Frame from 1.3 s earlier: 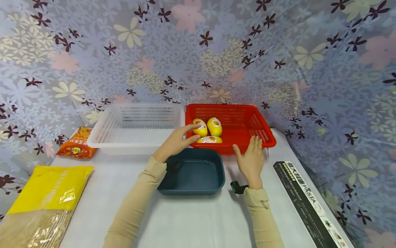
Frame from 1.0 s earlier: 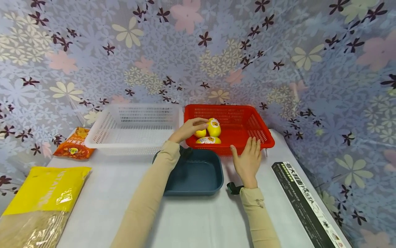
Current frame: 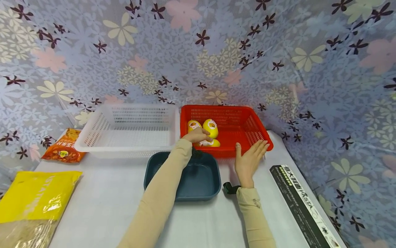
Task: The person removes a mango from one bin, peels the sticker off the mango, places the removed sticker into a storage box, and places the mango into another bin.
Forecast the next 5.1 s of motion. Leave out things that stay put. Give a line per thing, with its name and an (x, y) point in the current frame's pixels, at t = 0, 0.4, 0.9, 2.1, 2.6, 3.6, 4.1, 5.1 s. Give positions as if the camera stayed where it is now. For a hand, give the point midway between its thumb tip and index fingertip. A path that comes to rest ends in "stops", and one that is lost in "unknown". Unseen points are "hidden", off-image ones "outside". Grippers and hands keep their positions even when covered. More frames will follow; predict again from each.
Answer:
yellow mango: (209, 143) (210, 144) (214, 134) (194, 174) (196, 211) (183, 226) stops
white and orange fruit sticker: (207, 143) (210, 143) (211, 131) (188, 172) (192, 211) (179, 225) (179, 223) (182, 229)
left hand: (216, 137) (215, 142) (218, 132) (196, 171) (200, 209) (182, 217) (173, 218) (180, 221)
right hand: (254, 141) (254, 141) (253, 142) (253, 144) (253, 144) (210, 175) (185, 220) (181, 224)

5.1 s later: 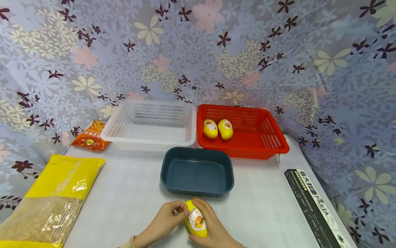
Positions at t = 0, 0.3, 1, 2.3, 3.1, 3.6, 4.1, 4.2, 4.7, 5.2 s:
yellow mango: (196, 219) (196, 219) (194, 219) (194, 219) (189, 211) (190, 162) (181, 127) (179, 124) (169, 131) (148, 124)
white and orange fruit sticker: (196, 220) (197, 220) (179, 168) (178, 163) stops
left hand: (194, 213) (194, 211) (180, 162) (181, 157) (141, 134) (132, 135) (131, 136) unknown
right hand: (194, 216) (196, 216) (194, 215) (194, 216) (188, 208) (192, 160) (184, 123) (181, 121) (177, 120) (185, 126)

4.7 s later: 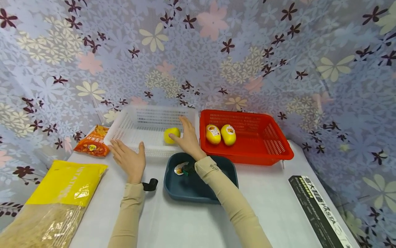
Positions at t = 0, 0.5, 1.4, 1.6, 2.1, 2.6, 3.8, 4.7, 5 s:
yellow mango: (172, 136) (151, 129) stops
yellow mango: (213, 134) (213, 134) (213, 134) (213, 134) (213, 134) hidden (215, 135) (220, 134) (223, 125)
white and orange fruit sticker: (213, 131) (213, 131) (213, 131) (213, 131) (213, 131) hidden (215, 133) (221, 130) (224, 124)
right hand: (180, 125) (188, 131) (258, 144) (268, 146) (276, 148) (279, 150) stops

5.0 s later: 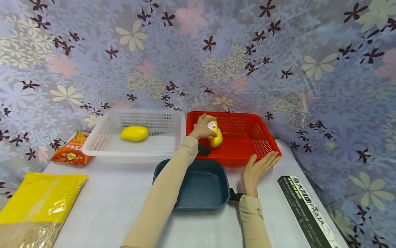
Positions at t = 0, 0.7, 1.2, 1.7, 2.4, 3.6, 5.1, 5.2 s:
yellow mango: (210, 126) (206, 133) (205, 154) (196, 198) (185, 235) (182, 237) stops
white and orange fruit sticker: (212, 125) (205, 133) (205, 153) (195, 201) (185, 235) stops
left hand: (221, 127) (215, 136) (215, 158) (207, 207) (199, 239) (179, 232) (179, 229) (180, 229)
right hand: (269, 152) (270, 152) (269, 152) (267, 152) (254, 157) (185, 226) (183, 230) unknown

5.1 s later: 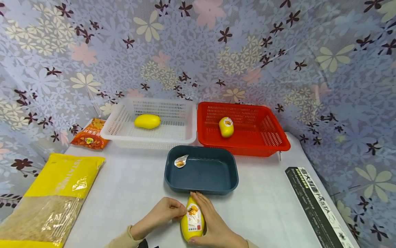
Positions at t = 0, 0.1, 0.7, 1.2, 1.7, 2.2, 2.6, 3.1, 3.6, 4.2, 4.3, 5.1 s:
yellow mango: (192, 220) (192, 220) (192, 220) (191, 221) (192, 220) (192, 220) (191, 220) (188, 222) (182, 166) (171, 133) (160, 132) (160, 132)
white and orange fruit sticker: (194, 217) (194, 217) (195, 220) (192, 194) (189, 172) (188, 169) (186, 165) (181, 171) stops
left hand: (191, 211) (192, 212) (197, 204) unknown

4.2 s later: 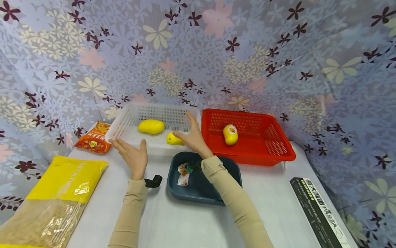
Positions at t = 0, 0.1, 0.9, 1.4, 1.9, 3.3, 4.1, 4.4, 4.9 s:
yellow mango: (176, 138) (164, 138) stops
yellow mango: (230, 134) (230, 134) (230, 134) (230, 134) (230, 134) (230, 134) (233, 136) (234, 134) (241, 128)
left hand: (135, 139) (136, 138) (136, 139) (157, 137) (203, 144) (245, 118) (241, 129) (241, 130) (248, 125)
right hand: (186, 122) (185, 122) (205, 132) (235, 134) (275, 142) (281, 149) stops

